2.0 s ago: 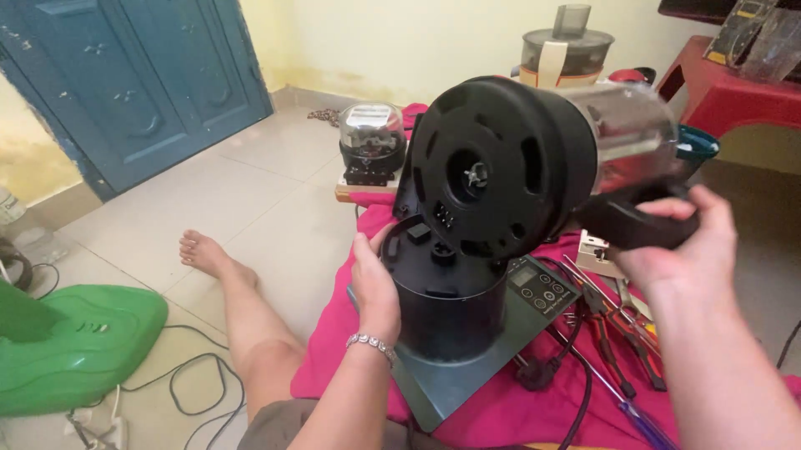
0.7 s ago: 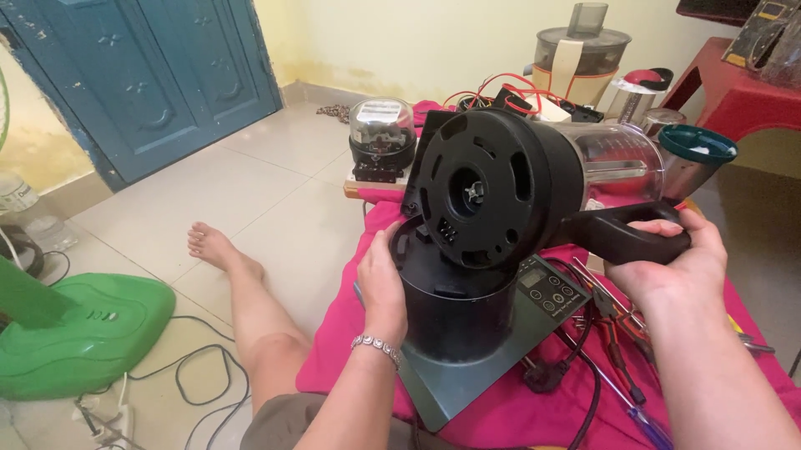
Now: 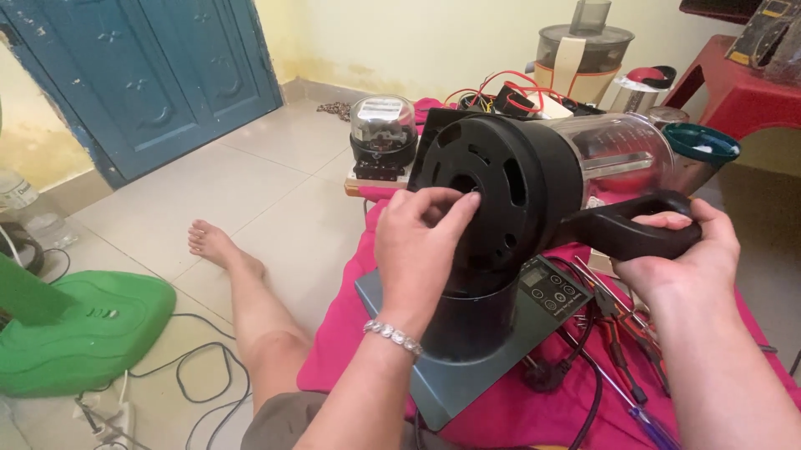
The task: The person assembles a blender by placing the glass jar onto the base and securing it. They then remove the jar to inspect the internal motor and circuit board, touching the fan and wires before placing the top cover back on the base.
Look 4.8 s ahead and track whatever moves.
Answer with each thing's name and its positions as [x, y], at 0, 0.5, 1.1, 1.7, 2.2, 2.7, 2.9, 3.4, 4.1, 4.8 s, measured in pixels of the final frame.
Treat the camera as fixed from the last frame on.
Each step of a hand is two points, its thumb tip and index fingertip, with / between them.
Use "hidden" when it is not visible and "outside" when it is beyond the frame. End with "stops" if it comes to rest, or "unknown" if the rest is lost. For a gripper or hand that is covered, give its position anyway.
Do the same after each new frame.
glass blender jar with black handle: [557, 186] [561, 187] [558, 186] [577, 124] [562, 122] [506, 130] [480, 146] [466, 156] [460, 162] [456, 161]
left hand: [473, 200]/[462, 208] [476, 207]/[470, 205] [467, 209]/[465, 200] [386, 241]/[396, 234] [390, 245]/[399, 231] [373, 241]/[401, 229] [371, 243]/[400, 229] [381, 239]/[403, 232] [369, 238]/[404, 228] [373, 245]/[403, 233]
right hand: [699, 203]/[690, 211] [705, 203]/[696, 214] [707, 200]/[704, 211] [758, 119]/[746, 140] [750, 93]/[730, 108] [663, 74]/[660, 68] [619, 88]/[613, 84] [575, 102]/[578, 96] [545, 115]/[556, 101] [565, 106]/[575, 100]

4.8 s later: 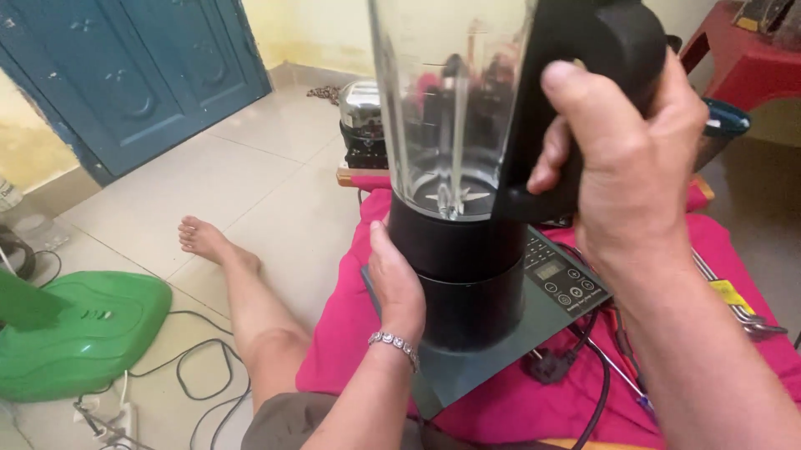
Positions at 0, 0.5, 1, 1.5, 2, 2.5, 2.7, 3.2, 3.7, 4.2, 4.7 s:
glass blender jar with black handle: [457, 138] [459, 140] [461, 141] [478, 141] [478, 143] [469, 138] [474, 134] [467, 141] [479, 142] [481, 142] [520, 115]
left hand: [373, 228]/[403, 215] [379, 229]/[407, 210] [386, 235]/[413, 218] [386, 240]/[401, 215] [385, 273]/[383, 270] [384, 281]/[386, 274] [382, 279]/[382, 272] [383, 280]/[385, 273] [381, 278]/[382, 272] [387, 215]/[409, 203] [382, 202]/[412, 204]
right hand: [572, 74]/[583, 67] [582, 67]/[591, 52] [572, 75]/[579, 50] [610, 84]/[612, 67] [643, 73]/[638, 53] [609, 83]/[606, 74] [617, 92]/[613, 83] [597, 104]/[600, 93] [597, 130]/[621, 87] [588, 131]/[601, 96] [525, 153]/[608, 17]

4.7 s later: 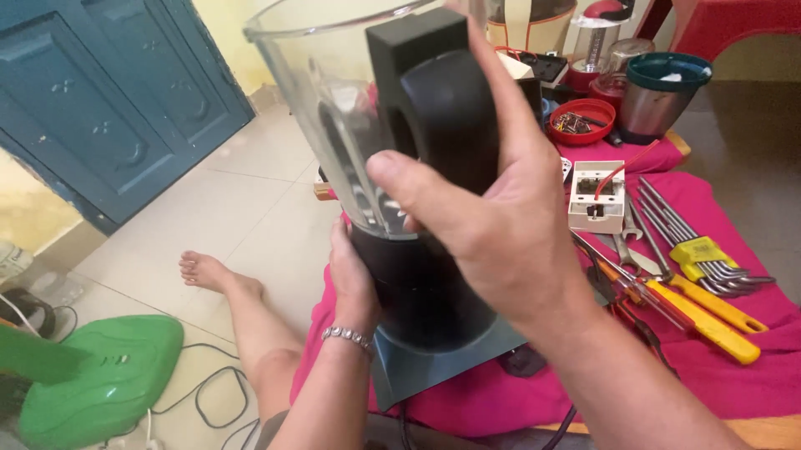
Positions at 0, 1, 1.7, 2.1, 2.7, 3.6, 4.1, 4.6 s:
glass blender jar with black handle: [382, 138] [385, 144] [370, 111] [366, 113] [382, 133] [374, 143] [382, 145] [374, 139]
blender motor base with control panel: [438, 319] [441, 329] [465, 317] [465, 319] [465, 314] [456, 321] [459, 318] [451, 312]
left hand: [333, 224]/[368, 219] [331, 230]/[379, 228] [330, 222]/[383, 214] [329, 226]/[384, 221] [333, 233]/[385, 228] [331, 245]/[378, 223] [333, 243]/[372, 224] [344, 231]/[377, 213]
right hand: [393, 175]/[447, 22] [393, 83]/[414, 31] [312, 124]/outside [290, 141]/[403, 0] [335, 164]/[416, 36] [392, 166]/[396, 91] [435, 190]/[441, 158] [404, 177]/[418, 92]

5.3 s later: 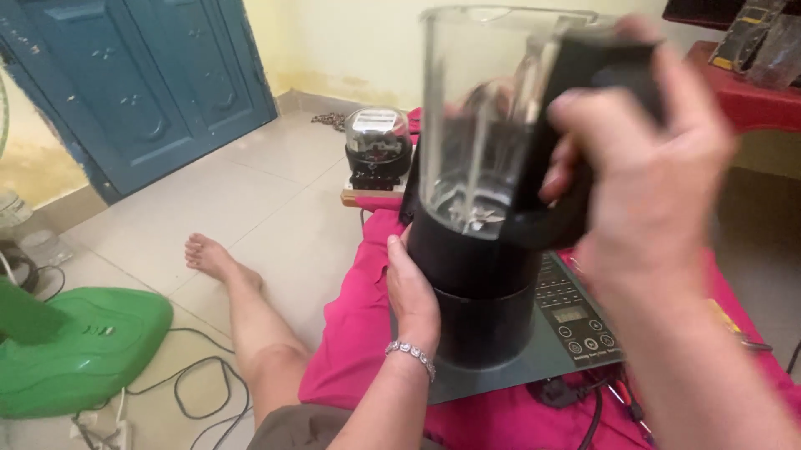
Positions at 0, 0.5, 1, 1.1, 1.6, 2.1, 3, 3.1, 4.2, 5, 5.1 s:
glass blender jar with black handle: [486, 153] [397, 95] [341, 132] [347, 137] [362, 139] [356, 144] [401, 140] [399, 138] [413, 129] [401, 136] [403, 139]
blender motor base with control panel: [486, 331] [476, 306] stops
black plastic base cover: [490, 176] [490, 176] [490, 176] [490, 176] [490, 176] [490, 176] [490, 176] [500, 166] [561, 117] [477, 124] [471, 123]
left hand: [389, 241]/[420, 226] [343, 174]/[316, 164] [344, 142]/[376, 135] [341, 129]/[382, 125] [351, 149]/[390, 149] [399, 126]/[393, 165] [391, 149]/[392, 169] [383, 152]/[387, 172] [342, 134]/[363, 154] [335, 145]/[371, 178] [339, 147]/[374, 179]
right hand: [576, 110]/[612, 17] [490, 20]/outside [391, 83]/[393, 53] [387, 87]/[386, 60] [408, 117]/[394, 99] [401, 123]/[410, 133] [565, 208]/[597, 207] [555, 209]/[576, 205] [638, 153]/[634, 164] [474, 155]/[498, 163] [476, 159]/[497, 174]

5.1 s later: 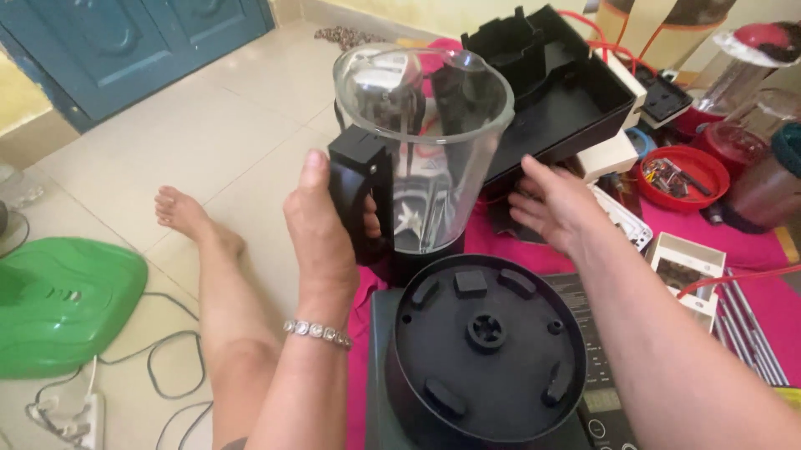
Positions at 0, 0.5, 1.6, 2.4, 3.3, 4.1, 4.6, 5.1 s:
glass blender jar with black handle: [419, 165] [415, 204] [463, 300] stops
blender motor base with control panel: [491, 371] [491, 371] [491, 396] [580, 406] [672, 330] [587, 388] stops
black plastic base cover: [528, 100] [611, 189] stops
left hand: [310, 154]/[368, 201] [290, 174]/[354, 229] [391, 378]/[418, 384] [476, 423]/[507, 398] [529, 343]/[534, 296] [529, 439]/[538, 398] outside [419, 366]/[423, 342]
right hand: [525, 153]/[549, 168] [554, 224]/[556, 219] outside/[591, 433] outside/[756, 411] [785, 388]/[780, 381] [671, 413]/[660, 411] [691, 404]/[661, 401] [700, 399]/[673, 393]

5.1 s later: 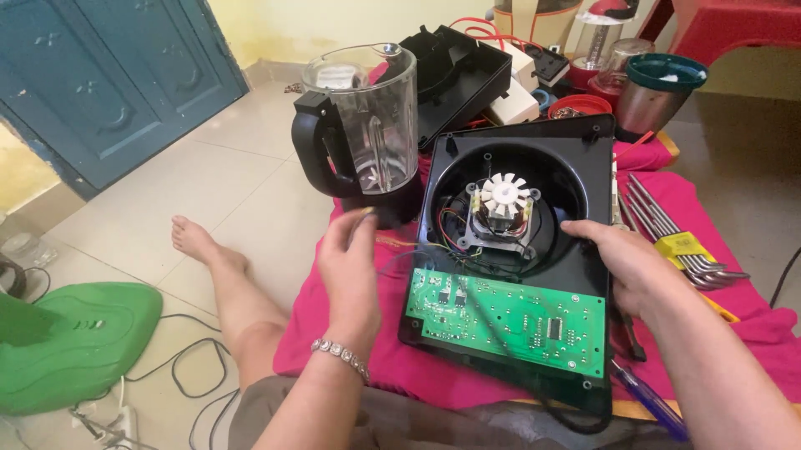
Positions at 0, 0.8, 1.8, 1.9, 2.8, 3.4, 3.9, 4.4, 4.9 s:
black power cord with plug: [513, 363] [418, 363] [451, 365] [496, 319] [400, 337] [376, 363] [341, 357] [370, 384] [370, 384]
left hand: [369, 225]/[373, 215] [450, 216]/[448, 208] [427, 176]/[429, 180] [464, 173]/[476, 173] [460, 163]/[452, 167] [374, 225]/[376, 219] [332, 227]/[352, 233] [350, 232]/[342, 200] [402, 245]/[403, 234]
right hand: [574, 229]/[566, 240] [574, 230]/[569, 238] [558, 230]/[576, 245] [559, 227]/[579, 243] [557, 229]/[577, 244] [558, 226]/[581, 242] [569, 232]/[563, 246] [568, 228]/[568, 237] [561, 235]/[556, 243]

